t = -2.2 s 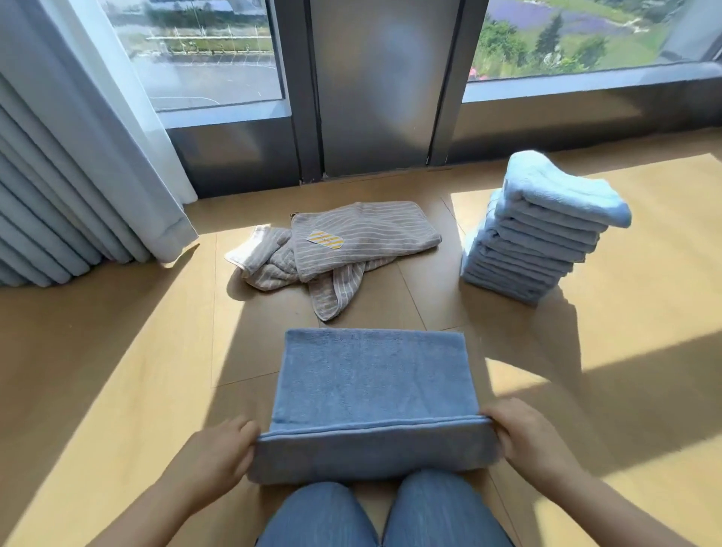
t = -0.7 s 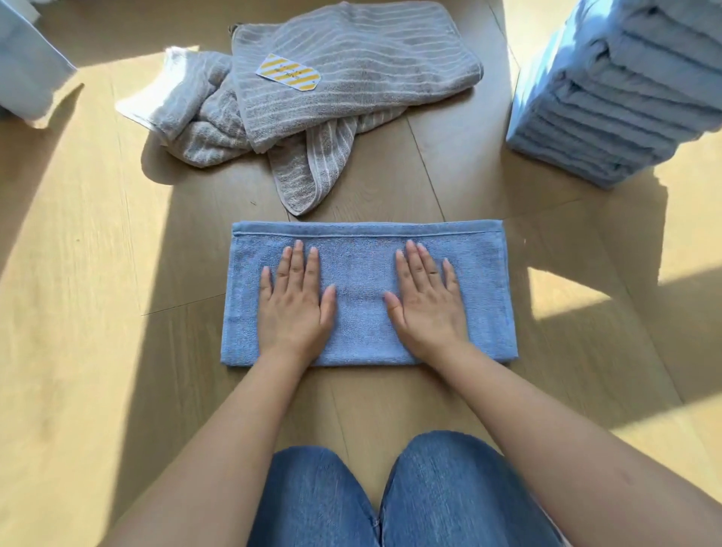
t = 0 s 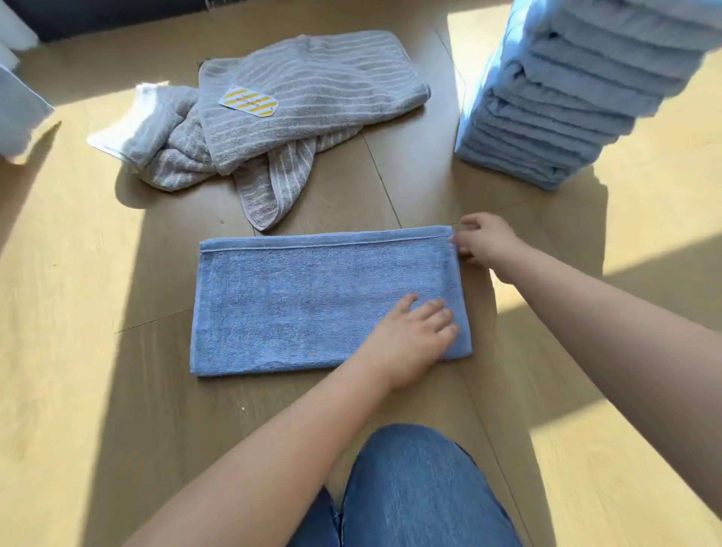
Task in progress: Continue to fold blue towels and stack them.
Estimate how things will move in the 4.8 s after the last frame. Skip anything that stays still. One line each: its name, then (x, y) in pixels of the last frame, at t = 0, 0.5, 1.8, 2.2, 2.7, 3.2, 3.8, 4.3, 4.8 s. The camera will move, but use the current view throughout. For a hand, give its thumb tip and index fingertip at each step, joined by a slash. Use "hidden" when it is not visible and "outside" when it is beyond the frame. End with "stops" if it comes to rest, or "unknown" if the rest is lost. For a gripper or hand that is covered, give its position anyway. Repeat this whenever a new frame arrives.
blue towel: (327, 302) (330, 303) (295, 306) (308, 302) (308, 302) (307, 322) (432, 47) outside outside
left hand: (426, 334)/(443, 332) (429, 376)/(429, 373) (223, 372)/(222, 376) (301, 287)/(285, 247) (287, 280)/(267, 243) (279, 357)/(262, 345) (357, 19)/outside outside outside
right hand: (449, 240)/(456, 225) (434, 253)/(437, 244) (298, 289)/(293, 266) (312, 277)/(319, 241) (315, 305)/(332, 253) (345, 351)/(366, 288) (587, 32)/outside outside outside

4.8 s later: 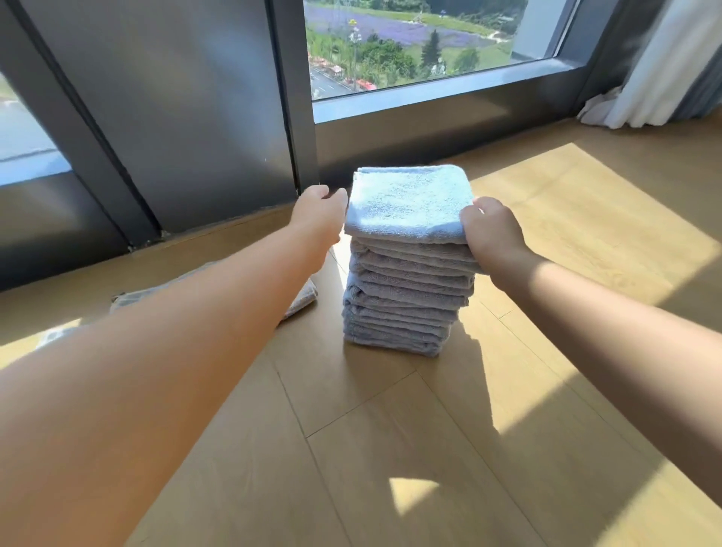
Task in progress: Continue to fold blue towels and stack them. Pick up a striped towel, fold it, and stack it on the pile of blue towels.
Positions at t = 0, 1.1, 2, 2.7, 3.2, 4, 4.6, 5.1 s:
blue towel: (408, 203) (452, 186) stops
gray striped towel: (296, 298) (202, 314) (235, 504) (253, 510) outside outside outside (49, 360)
gray striped towel: hidden (172, 418) outside outside stops
gray striped towel: (35, 392) (35, 392) outside outside stops
left hand: (340, 188)/(326, 181) (140, 385)/(128, 360) outside (151, 481)/(155, 435) outside outside outside outside
right hand: (468, 207)/(469, 198) (175, 373)/(174, 345) outside (316, 425)/(321, 395) (296, 528)/(302, 530) (185, 301)/(203, 290) (222, 247)/(224, 242) (229, 172)/(231, 174)

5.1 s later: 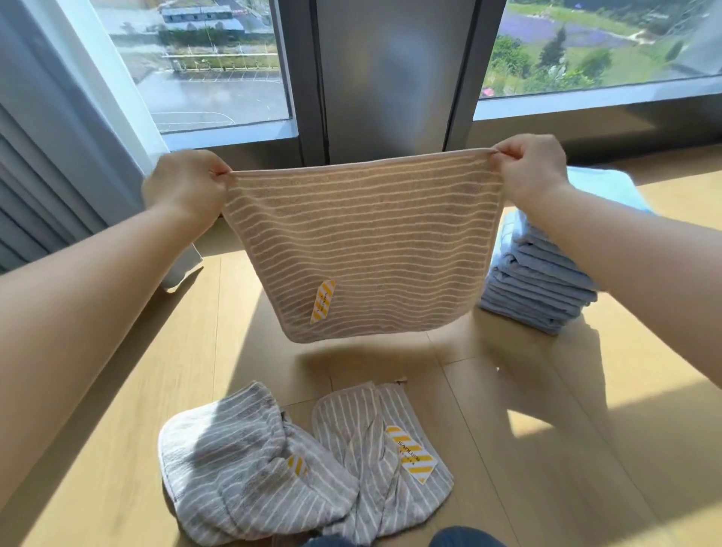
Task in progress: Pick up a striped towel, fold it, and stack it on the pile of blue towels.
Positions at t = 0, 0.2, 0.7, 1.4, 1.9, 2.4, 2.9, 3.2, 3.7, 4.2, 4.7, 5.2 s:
gray striped towel: (367, 246) (369, 233) (371, 354) (371, 326) (375, 326) (373, 324) (373, 324) (373, 324) (379, 325) (374, 328) (365, 322) (344, 334)
left hand: (219, 166)/(230, 165) (223, 186)/(231, 185) (261, 391)/(268, 388) (283, 290)/(287, 288) (303, 291)/(290, 295) (368, 317)/(362, 290) (307, 306)/(297, 289) (310, 306)/(299, 288) (473, 357)/(483, 363) (464, 355)/(452, 372) (426, 316)/(433, 314) (307, 350)/(313, 353)
right hand: (492, 149)/(483, 151) (505, 169)/(493, 169) (476, 380)/(468, 377) (450, 281)/(443, 281) (449, 290)/(445, 288) (359, 305)/(362, 283) (429, 311)/(443, 292) (429, 313)/(442, 293) (449, 305)/(456, 303) (452, 301)/(464, 303) (435, 269)/(439, 270) (322, 281)/(327, 271)

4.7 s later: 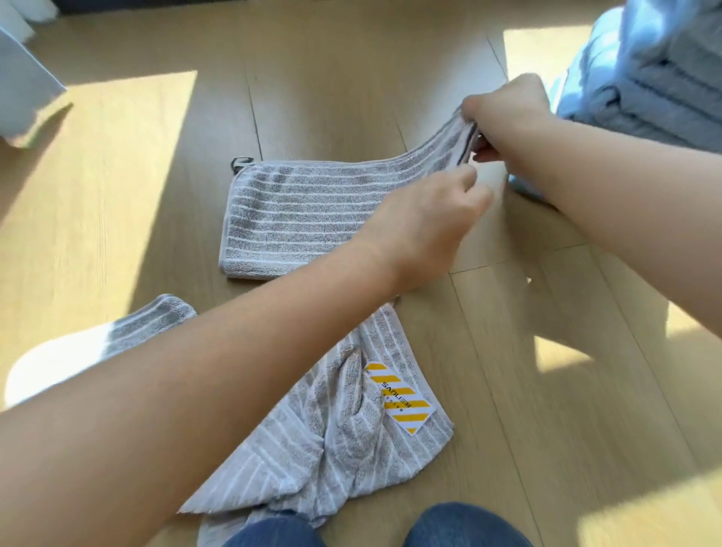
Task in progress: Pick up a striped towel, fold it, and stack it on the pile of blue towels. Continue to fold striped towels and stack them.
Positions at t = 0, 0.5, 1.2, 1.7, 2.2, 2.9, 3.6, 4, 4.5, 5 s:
gray striped towel: (338, 209) (306, 226) (308, 218) (308, 218) (307, 198) (320, 137) (314, 98) stops
gray striped towel: (367, 412) (367, 412) (367, 412) (367, 412) (367, 412) (367, 412) (367, 412) (367, 412) (372, 409) (377, 382)
left hand: (448, 202)/(459, 198) (241, 252)/(255, 256) (294, 211)/(293, 173) (266, 216)/(241, 182) (277, 268)/(270, 225) (280, 158)/(270, 130) (273, 176)/(250, 137) (299, 277)/(288, 263) (318, 352)/(338, 356) (311, 354)/(313, 357)
right hand: (467, 116)/(477, 116) (266, 131)/(276, 114) (324, 206)/(323, 161) (344, 212)/(372, 176) (371, 259)/(351, 224) (376, 147)/(365, 136) (381, 166)/(380, 121) (387, 273)/(382, 239) (407, 348)/(415, 314) (485, 225)/(502, 235)

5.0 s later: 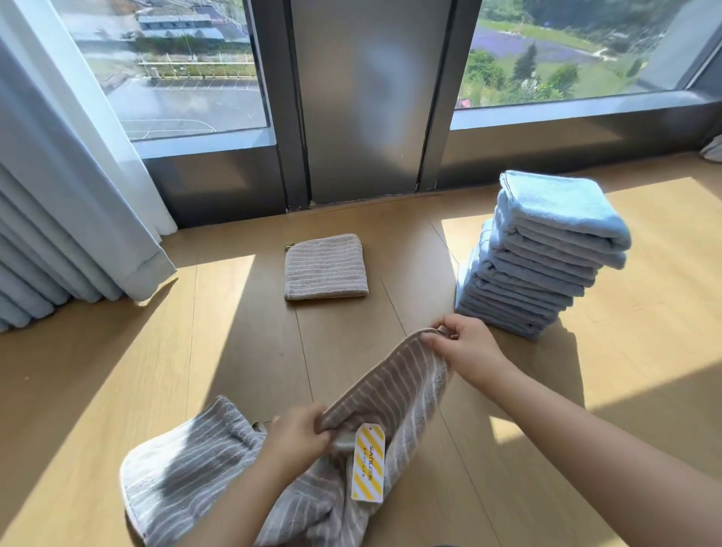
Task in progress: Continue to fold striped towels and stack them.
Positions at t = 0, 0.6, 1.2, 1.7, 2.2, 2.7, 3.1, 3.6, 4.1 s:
gray striped towel: (372, 434) (364, 251) (352, 418) (358, 414) (363, 404) (363, 397) (358, 394) stops
left hand: (331, 426)/(333, 426) (251, 200)/(248, 221) (250, 474)/(235, 494) (267, 362)/(265, 375) (287, 355)/(286, 351) (280, 364)/(281, 373) (272, 357)/(272, 363) (352, 374)/(345, 340) (299, 372)/(287, 347)
right hand: (418, 336)/(422, 340) (504, 167)/(499, 165) (497, 431)/(494, 432) (459, 374)/(457, 379) (446, 356)/(449, 353) (445, 358)/(450, 359) (441, 363)/(447, 369) (376, 378)/(380, 348) (417, 384)/(434, 358)

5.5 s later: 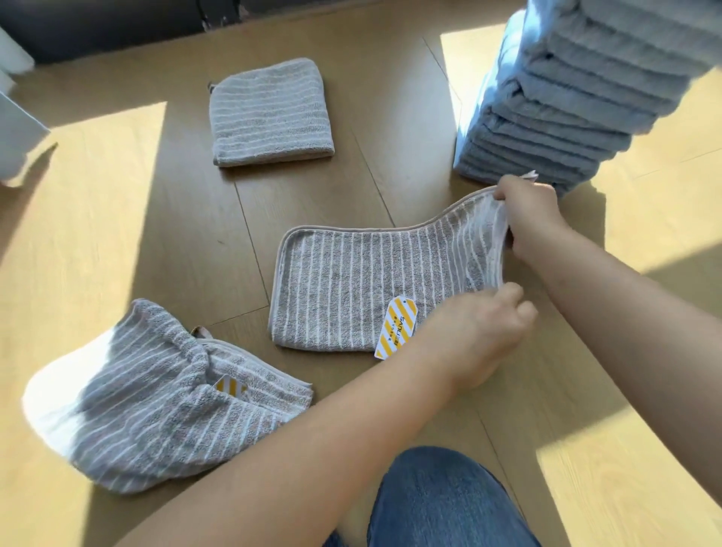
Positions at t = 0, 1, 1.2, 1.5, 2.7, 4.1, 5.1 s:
gray striped towel: (384, 280) (325, 290) (328, 289) (328, 289) (326, 325) (250, 100) (250, 100)
gray striped towel: (164, 400) (164, 400) (164, 400) (164, 400) (164, 400) (164, 400) (300, 316)
left hand: (488, 314)/(506, 307) (272, 325)/(272, 316) (328, 286)/(327, 259) (324, 272)/(311, 232) (284, 364)/(282, 319) (193, 168)/(164, 140) (165, 348)/(175, 354)
right hand: (492, 190)/(497, 192) (370, 287)/(372, 251) (341, 272)/(353, 241) (326, 280)/(347, 241) (373, 335)/(372, 291) (334, 123)/(334, 103) (482, 333)/(478, 339)

